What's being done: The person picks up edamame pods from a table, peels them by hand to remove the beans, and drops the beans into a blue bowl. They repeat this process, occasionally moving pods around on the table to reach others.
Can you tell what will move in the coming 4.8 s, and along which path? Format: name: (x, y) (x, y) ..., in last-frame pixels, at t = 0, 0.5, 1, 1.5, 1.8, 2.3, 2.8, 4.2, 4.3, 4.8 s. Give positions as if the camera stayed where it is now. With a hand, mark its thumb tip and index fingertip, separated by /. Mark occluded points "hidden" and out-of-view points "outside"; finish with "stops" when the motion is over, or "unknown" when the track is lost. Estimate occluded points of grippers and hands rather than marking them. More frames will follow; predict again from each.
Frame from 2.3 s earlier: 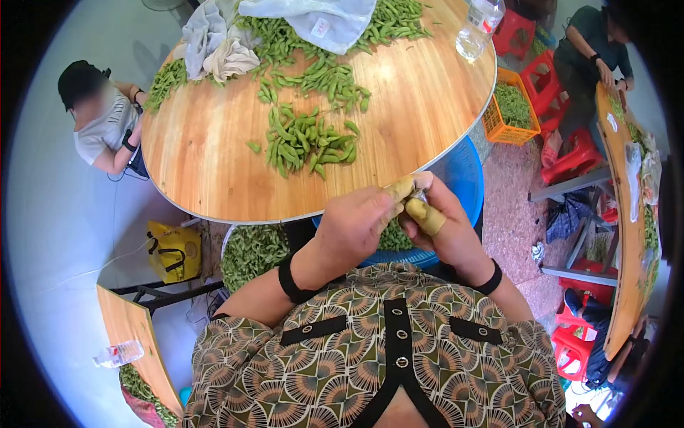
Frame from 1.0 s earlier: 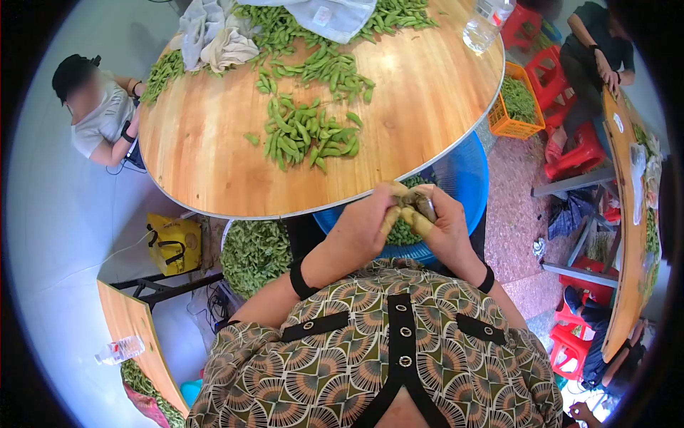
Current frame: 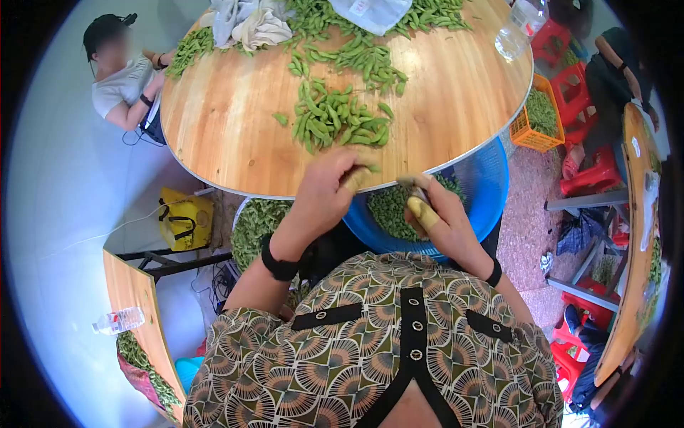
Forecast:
small metal peeling blade: (419, 196) (420, 204) (435, 204) (433, 214) (421, 206) (419, 203) hidden (424, 223) (425, 226) (417, 218)
green edamame pod: (370, 168) (403, 195) (421, 203) hidden hidden hidden hidden hidden hidden hidden
green edamame pod: hidden hidden hidden hidden hidden (401, 194) (402, 208) hidden hidden hidden
green edamame pod: hidden hidden hidden hidden hidden hidden hidden (367, 158) (347, 178) hidden
left hand: (363, 173)/(367, 161) (394, 199)/(388, 190) (412, 210)/(413, 202) (330, 162)/(328, 158) (344, 144)/(339, 137) (391, 200)/(387, 192) (390, 216)/(392, 208) (360, 169)/(359, 155) (342, 184)/(339, 175) (325, 116)/(328, 115)
right hand: (414, 205)/(403, 185) (415, 209)/(409, 188) (422, 208)/(415, 207) (434, 220)/(435, 207) (417, 215)/(413, 203) (415, 214)/(406, 190) (420, 224)/(413, 205) (421, 229)/(421, 215) (421, 233)/(420, 221) (413, 225)/(413, 215)

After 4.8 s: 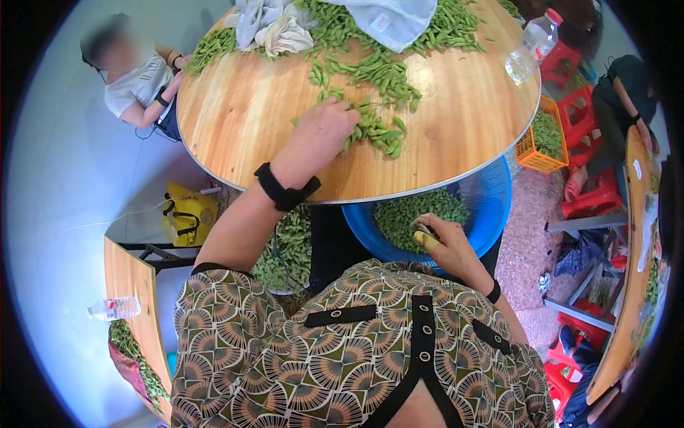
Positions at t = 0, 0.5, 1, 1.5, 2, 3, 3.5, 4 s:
small metal peeling blade: (423, 229) (442, 200) (469, 227) (461, 238) (450, 212) (447, 224) (439, 223) (444, 191)
green edamame pod: (356, 107) (430, 185) (457, 200) (449, 202) (437, 204) hidden hidden hidden
left hand: (343, 126)/(346, 125) (419, 190)/(427, 180) (450, 205)/(459, 190) (435, 217)/(440, 204) (426, 203)/(428, 204) (313, 133)/(307, 132) (323, 100)/(322, 100) (397, 133)/(401, 129)
right hand: (419, 235)/(419, 226) (436, 202)/(424, 191) (464, 208)/(449, 193) (456, 206)/(442, 203) (442, 220)/(437, 214) (444, 228)/(444, 218) (431, 229)/(433, 221) (436, 192)/(421, 186)

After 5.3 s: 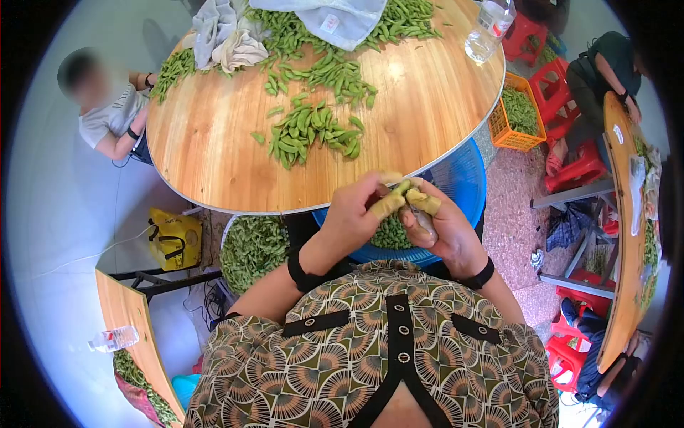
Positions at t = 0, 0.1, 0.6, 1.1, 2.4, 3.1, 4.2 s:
small metal peeling blade: (422, 218) (423, 226) (419, 204) (429, 207) (375, 202) (402, 211) (418, 213)
green edamame pod: hidden hidden hidden hidden (354, 196) (382, 205) (322, 208)
left hand: (394, 193)/(401, 182) (396, 199)/(396, 188) (392, 205)/(393, 200) (392, 206)/(391, 201) (340, 205)/(339, 198) (373, 208)/(370, 201) (316, 213)/(316, 205)
right hand: (413, 191)/(398, 186) (411, 194)/(398, 191) (410, 207)/(411, 190) (415, 208)/(413, 196) (369, 209)/(357, 198) (395, 213)/(387, 197) (413, 219)/(413, 203)

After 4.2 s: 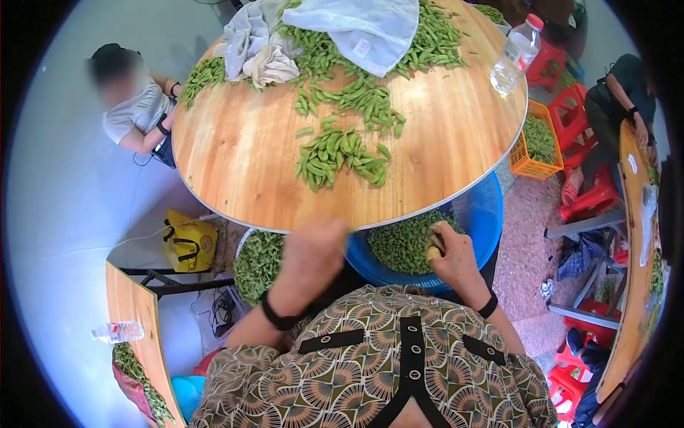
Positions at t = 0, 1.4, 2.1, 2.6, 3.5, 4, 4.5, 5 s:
small metal peeling blade: (437, 243) (425, 218) (432, 233) (440, 235) (443, 231) (447, 234) (447, 231) (427, 251)
green edamame pod: hidden (401, 208) (402, 212) (424, 231) (423, 227) (425, 231) (422, 235) hidden
left hand: (341, 237)/(341, 229) (389, 218)/(391, 205) (404, 224)/(403, 216) (419, 232)/(419, 225) (417, 233)/(424, 221) (425, 241)/(429, 228) (422, 245)/(425, 231) (280, 245)/(281, 237)
right hand: (432, 248)/(433, 232) (418, 226)/(408, 208) (426, 242)/(413, 228) (434, 237)/(420, 230) (437, 237)/(431, 228) (432, 239)/(434, 233) (433, 241)/(434, 238) (426, 256)/(422, 247)

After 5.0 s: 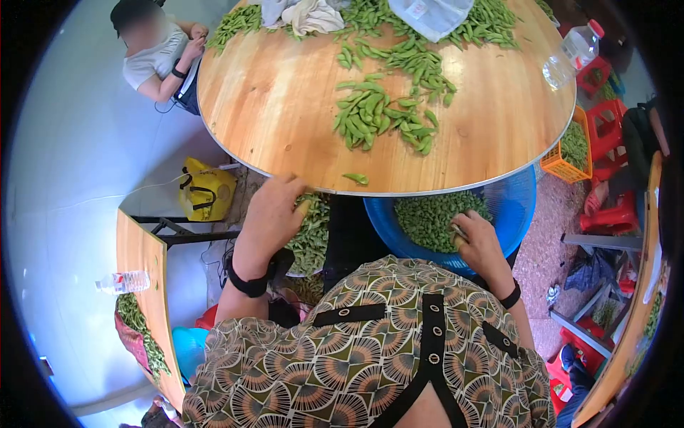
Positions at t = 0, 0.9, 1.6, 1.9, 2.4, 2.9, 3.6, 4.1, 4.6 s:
small metal peeling blade: (460, 231) (454, 200) (474, 241) (474, 240) (483, 215) (479, 215) (474, 229) (453, 216) (459, 202)
short green edamame pod: (356, 178) (356, 178) (356, 178) (356, 178) (356, 178) (356, 178) (304, 169) (389, 159) (443, 191)
green edamame pod: hidden (439, 188) (464, 206) (464, 202) (462, 197) (461, 211) hidden hidden hidden
left hand: (308, 202)/(310, 193) (429, 187)/(432, 177) (452, 210)/(464, 196) (457, 210)/(460, 195) (450, 202)/(454, 196) (452, 223)/(457, 206) (310, 165)/(299, 159) (386, 161)/(387, 154) (434, 200)/(443, 183)
right hand: (458, 236)/(455, 226) (451, 204)/(435, 189) (473, 214)/(459, 200) (473, 210)/(459, 199) (466, 215)/(467, 201) (462, 220)/(461, 200) (466, 231)/(466, 218) (445, 219)/(435, 210) (454, 205)/(444, 192)

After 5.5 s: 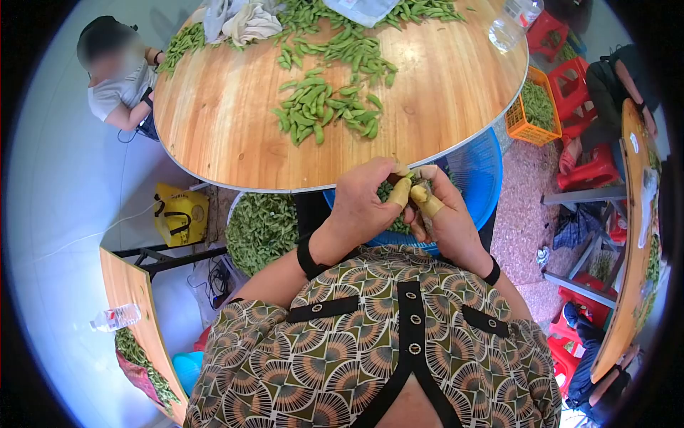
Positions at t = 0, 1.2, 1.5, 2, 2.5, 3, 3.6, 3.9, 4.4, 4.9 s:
small metal peeling blade: (421, 184) (433, 195) (428, 211) (411, 191) (419, 170) (430, 172) (435, 182) (437, 215) (436, 195) (435, 189)
green edamame pod: hidden hidden hidden hidden (401, 156) (417, 158) (422, 180) (419, 178) (418, 183) (426, 191)
left hand: (402, 183)/(404, 175) (405, 202)/(405, 181) (311, 198)/(306, 190) (322, 125)/(326, 115) (388, 172)/(400, 146) (401, 171)/(415, 145) (410, 186)/(429, 167) (409, 183)/(419, 179) (403, 180)/(406, 175) (410, 197)/(414, 187)
right hand: (416, 190)/(405, 182) (419, 202)/(419, 186) (428, 213)/(426, 204) (407, 201)/(401, 185) (415, 173)/(399, 162) (428, 176)/(414, 158) (428, 186)/(417, 174) (431, 187)/(418, 179) (423, 197)/(427, 182) (429, 198)/(425, 179)

